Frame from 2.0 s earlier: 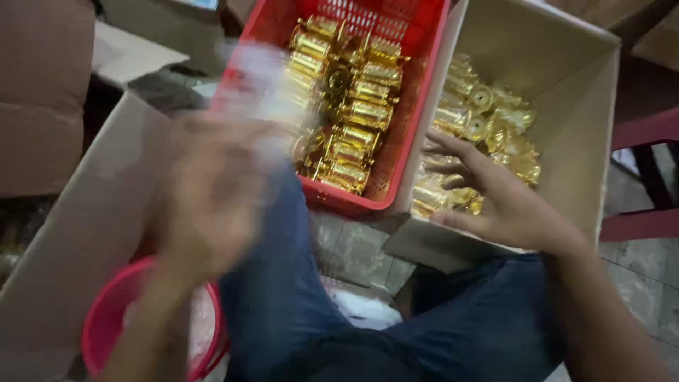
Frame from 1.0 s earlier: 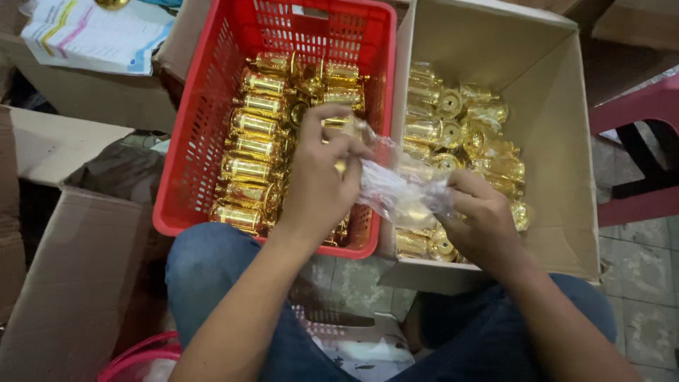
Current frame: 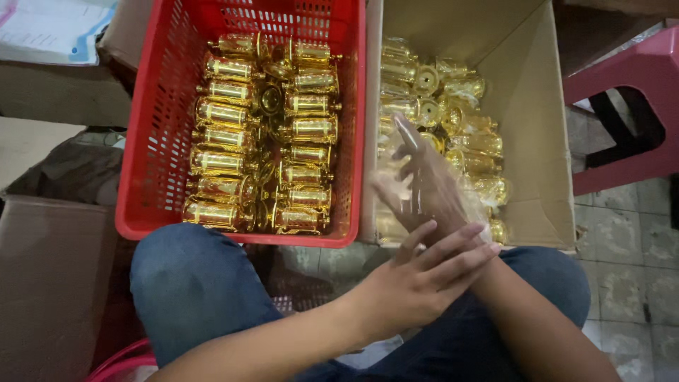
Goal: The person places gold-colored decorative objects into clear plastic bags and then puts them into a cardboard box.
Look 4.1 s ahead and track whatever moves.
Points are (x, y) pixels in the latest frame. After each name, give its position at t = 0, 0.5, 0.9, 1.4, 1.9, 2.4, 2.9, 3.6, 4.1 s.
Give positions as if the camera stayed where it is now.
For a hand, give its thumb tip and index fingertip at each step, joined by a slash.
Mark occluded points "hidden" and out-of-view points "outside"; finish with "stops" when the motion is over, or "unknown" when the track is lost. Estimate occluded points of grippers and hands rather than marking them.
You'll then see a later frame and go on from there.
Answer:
left hand: (458, 274)/(493, 255) (407, 175)/(366, 108) (327, 119)/(333, 120) (351, 149)/(331, 109) (288, 105)/(299, 96) (377, 183)/(385, 176) (189, 112)/(185, 73) (82, 156)/(67, 85) (123, 146)/(71, 96)
right hand: (369, 181)/(399, 124) (376, 230)/(381, 152) (373, 255)/(390, 182) (412, 185)/(410, 169) (488, 121)/(479, 105) (391, 209)/(368, 195) (411, 153)/(397, 148) (256, 184)/(253, 166) (311, 120)/(339, 103)

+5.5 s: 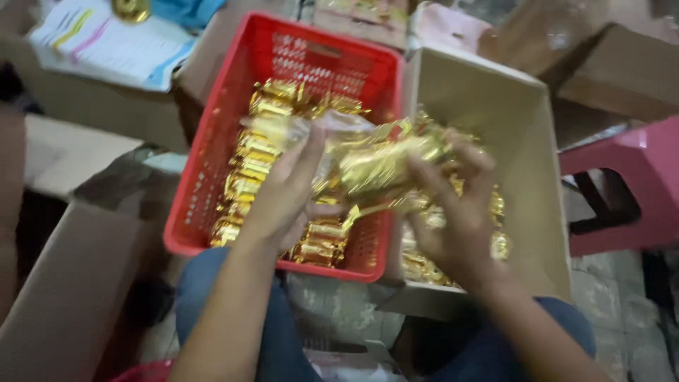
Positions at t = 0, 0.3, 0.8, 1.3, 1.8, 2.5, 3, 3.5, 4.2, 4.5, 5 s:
gold trophy cup: (390, 167) (424, 215) (408, 239) (423, 218) (423, 221) (428, 206) (425, 203) (485, 186) (497, 205) (429, 222) (417, 211)
left hand: (322, 137)/(322, 128) (384, 184)/(383, 154) (387, 189)/(386, 168) (393, 187)/(382, 163) (413, 207)/(409, 185) (400, 191)/(371, 141) (401, 196)/(356, 150) (354, 175)/(345, 143) (369, 204)/(380, 168) (382, 219)/(388, 173) (384, 223)/(406, 178)
right hand: (411, 196)/(413, 157) (484, 250)/(515, 200) (448, 282)/(457, 246) (473, 236)/(470, 195) (475, 214)/(441, 208) (487, 238)/(453, 205) (469, 230)/(463, 197) (511, 202)/(526, 173) (486, 225)/(561, 205) (425, 265)/(471, 218) (414, 241)/(437, 199)

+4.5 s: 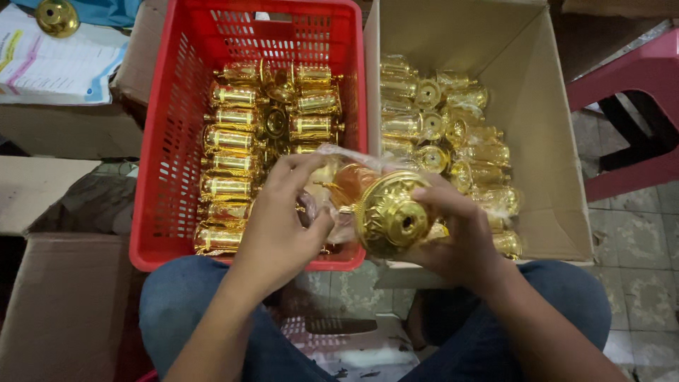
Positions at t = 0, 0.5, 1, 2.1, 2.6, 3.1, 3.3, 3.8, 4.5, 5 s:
gold trophy cup: (382, 207) (370, 195) (369, 177) (425, 163) (427, 142) (419, 151) (389, 187) (379, 208) (379, 197) (361, 171)
left hand: (326, 212)/(329, 156) (332, 215)/(345, 160) (443, 287)/(469, 250) (387, 210)/(375, 179) (385, 204)/(383, 181) (395, 209)/(363, 165) (383, 208)/(346, 142) (393, 220)/(353, 167) (388, 203)/(372, 165) (327, 170)/(327, 162)
right hand: (390, 254)/(425, 197) (377, 227)/(386, 180) (412, 177)/(399, 167) (498, 154)/(476, 130) (438, 177)/(468, 152) (413, 184)/(454, 147) (424, 200)/(418, 160) (382, 204)/(381, 166) (451, 182)/(438, 178) (388, 221)/(389, 162)

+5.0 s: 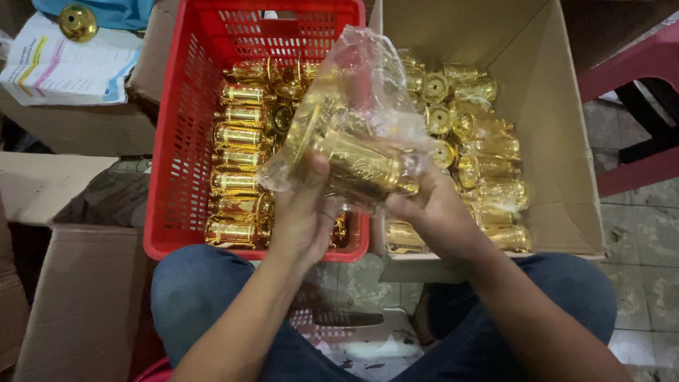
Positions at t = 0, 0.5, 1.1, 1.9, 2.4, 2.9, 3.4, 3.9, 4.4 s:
gold trophy cup: (355, 161) (375, 151) (355, 181) (363, 196) (368, 196) (372, 221) (377, 216) (383, 223) (372, 210)
left hand: (322, 160)/(324, 154) (233, 134)/(309, 122) (343, 194)/(330, 152) (351, 206)/(348, 173) (362, 199)/(351, 170) (300, 148)/(302, 142) (244, 136)/(245, 98) (378, 197)/(372, 184) (312, 146)/(331, 148)
right hand: (379, 208)/(385, 153) (425, 166)/(418, 141) (398, 200)/(391, 155) (445, 177)/(458, 173) (448, 160)/(432, 125) (391, 176)/(382, 177) (395, 172)/(389, 177) (483, 123)/(464, 119) (399, 170)/(386, 172)

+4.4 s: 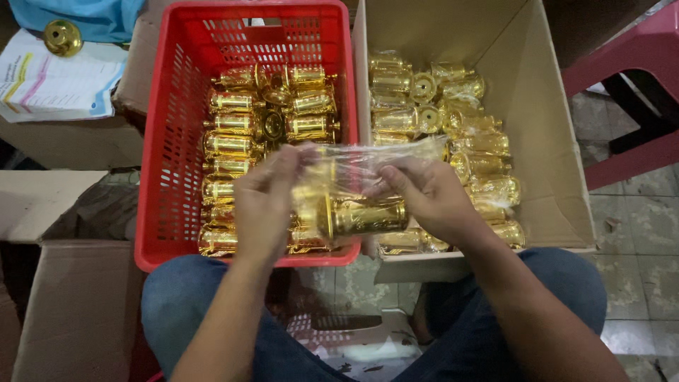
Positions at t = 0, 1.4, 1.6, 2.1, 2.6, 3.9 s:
gold trophy cup: (359, 213) (355, 254) (352, 262) (359, 247) (358, 245) (340, 252)
left hand: (295, 152)/(315, 153) (343, 189)/(338, 221) (336, 196)/(341, 219) (350, 195)/(378, 208) (358, 221)/(377, 207) (358, 207)/(329, 212)
right hand: (383, 172)/(371, 175) (362, 198)/(351, 223) (360, 191)/(356, 210) (367, 187)/(369, 200) (360, 196)/(353, 203) (352, 217)/(356, 205)

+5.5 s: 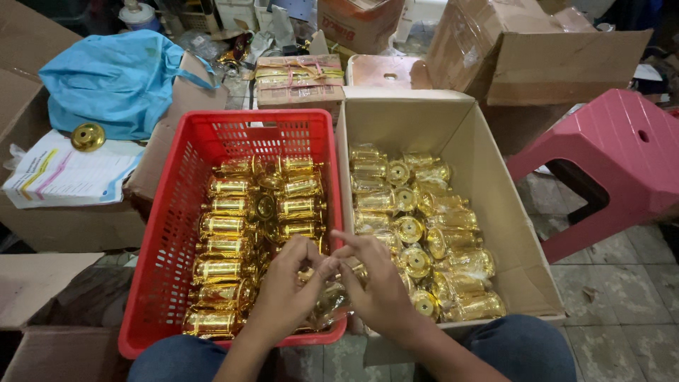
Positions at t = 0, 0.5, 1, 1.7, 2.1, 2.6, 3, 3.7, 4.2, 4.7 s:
gold trophy cup: (329, 303) (332, 307) (339, 302) (350, 293) (346, 301) (342, 300) (338, 303) (337, 301) (334, 301) (337, 309)
left hand: (333, 260)/(319, 274) (341, 265)/(332, 277) (337, 265)/(331, 276) (331, 270)/(322, 280) (332, 263)/(328, 270) (334, 263)/(327, 270) (338, 271)/(333, 268) (339, 282)/(339, 284) (341, 280)/(333, 277) (340, 280)/(332, 302)
right hand: (338, 268)/(333, 234) (333, 286)/(332, 260) (331, 285)/(341, 267) (359, 273)/(364, 277) (345, 273)/(341, 272) (342, 288)/(336, 280) (345, 278)/(336, 282) (350, 279)/(356, 271) (341, 282)/(350, 264) (344, 291)/(345, 265)

